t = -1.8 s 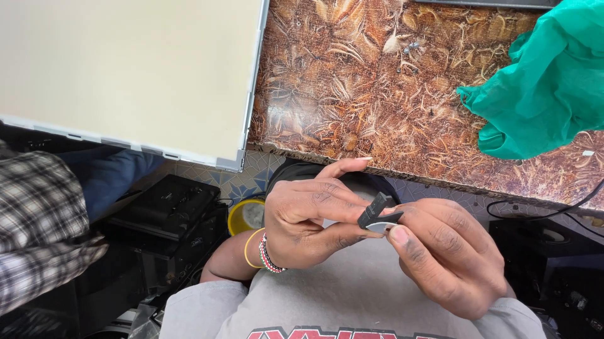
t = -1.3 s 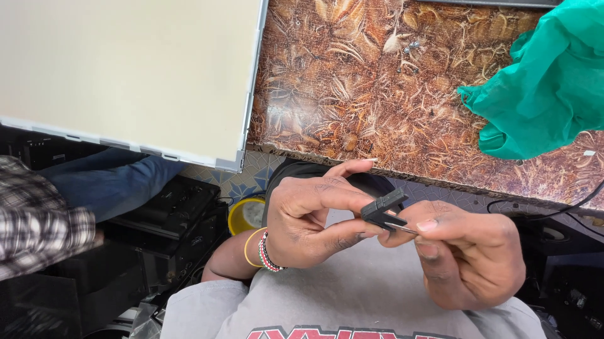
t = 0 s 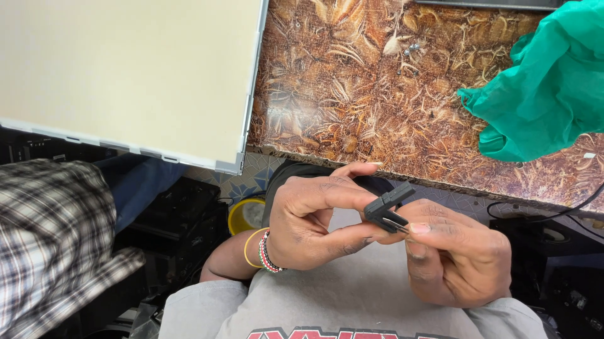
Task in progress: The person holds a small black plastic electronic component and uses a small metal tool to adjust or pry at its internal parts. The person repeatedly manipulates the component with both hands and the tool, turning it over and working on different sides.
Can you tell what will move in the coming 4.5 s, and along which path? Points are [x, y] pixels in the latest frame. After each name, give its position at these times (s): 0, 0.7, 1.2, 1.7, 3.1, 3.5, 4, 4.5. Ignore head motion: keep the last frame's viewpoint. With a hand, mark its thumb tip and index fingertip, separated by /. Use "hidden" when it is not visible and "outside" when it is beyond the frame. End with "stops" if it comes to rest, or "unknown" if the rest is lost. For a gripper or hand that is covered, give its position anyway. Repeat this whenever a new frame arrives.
black L-shaped plastic component: [386, 208] [373, 219] [373, 228] [372, 227] [371, 220] [371, 224] [372, 231] [370, 214]
small metal scalpel blade: [396, 225] [387, 236] [379, 238] [380, 239] [381, 234] [381, 236] [382, 243] [411, 241]
left hand: [380, 229]/[378, 206] [375, 228]/[378, 205] [372, 232]/[380, 207] [376, 235]/[380, 208] [375, 229]/[377, 206] [374, 233]/[379, 209] [377, 242]/[372, 218] [382, 233]/[380, 214]
right hand: [420, 246]/[411, 227] [403, 247]/[422, 254] [398, 238]/[408, 241] [395, 235]/[410, 243] [399, 230]/[410, 234] [401, 230]/[410, 237] [405, 225]/[409, 237] [424, 234]/[428, 232]

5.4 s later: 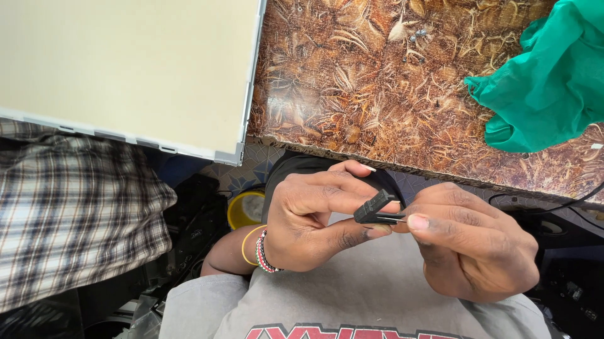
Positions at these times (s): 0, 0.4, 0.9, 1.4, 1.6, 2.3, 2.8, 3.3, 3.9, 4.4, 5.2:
black L-shaped plastic component: [375, 209] [380, 217] [387, 206] [386, 205] [388, 204] [383, 204] [353, 179] [348, 168] [371, 208] [372, 212] [370, 198]
small metal scalpel blade: [393, 217] [391, 222] [395, 216] [399, 218] [398, 218] [409, 216] [406, 217] [411, 213] [404, 223] [408, 224] [430, 217]
left hand: [382, 232]/[386, 208] [383, 235]/[388, 218] [382, 228]/[391, 211] [380, 224]/[390, 208] [383, 225]/[393, 208] [379, 223]/[387, 209] [361, 204]/[374, 184] [359, 195]/[368, 183] [374, 220]/[377, 204] [376, 221]/[382, 206] [381, 220]/[384, 207]
right hand: [421, 224]/[424, 222] [421, 223]/[416, 219] [429, 237]/[420, 224] [432, 235]/[426, 226] [427, 234]/[425, 226] [436, 232]/[430, 212] [426, 221]/[436, 226] [434, 217]/[448, 217] [426, 222]/[427, 231] [430, 223]/[431, 230] [439, 225]/[450, 223]

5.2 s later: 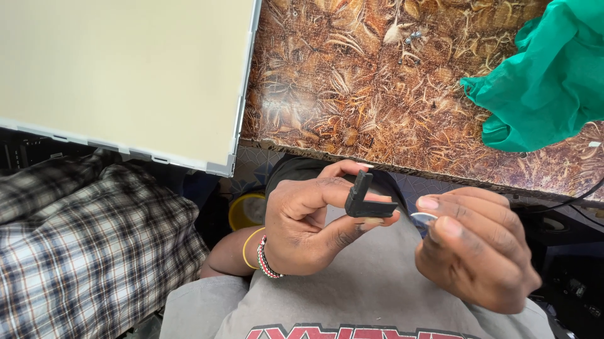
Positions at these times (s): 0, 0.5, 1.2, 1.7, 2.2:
black L-shaped plastic component: [364, 201] [367, 204] [368, 210] [376, 213] [380, 215]
small metal scalpel blade: [424, 218] [395, 222] [407, 217] [388, 223] [388, 227]
left hand: [376, 223]/[378, 210] [373, 224]/[379, 210] [380, 232]/[383, 217] [380, 238]/[387, 220] [379, 235]/[389, 224]
right hand: [433, 226]/[443, 225] [415, 222]/[417, 224] [432, 232]/[430, 214] [420, 234]/[414, 227] [425, 238]/[412, 230]

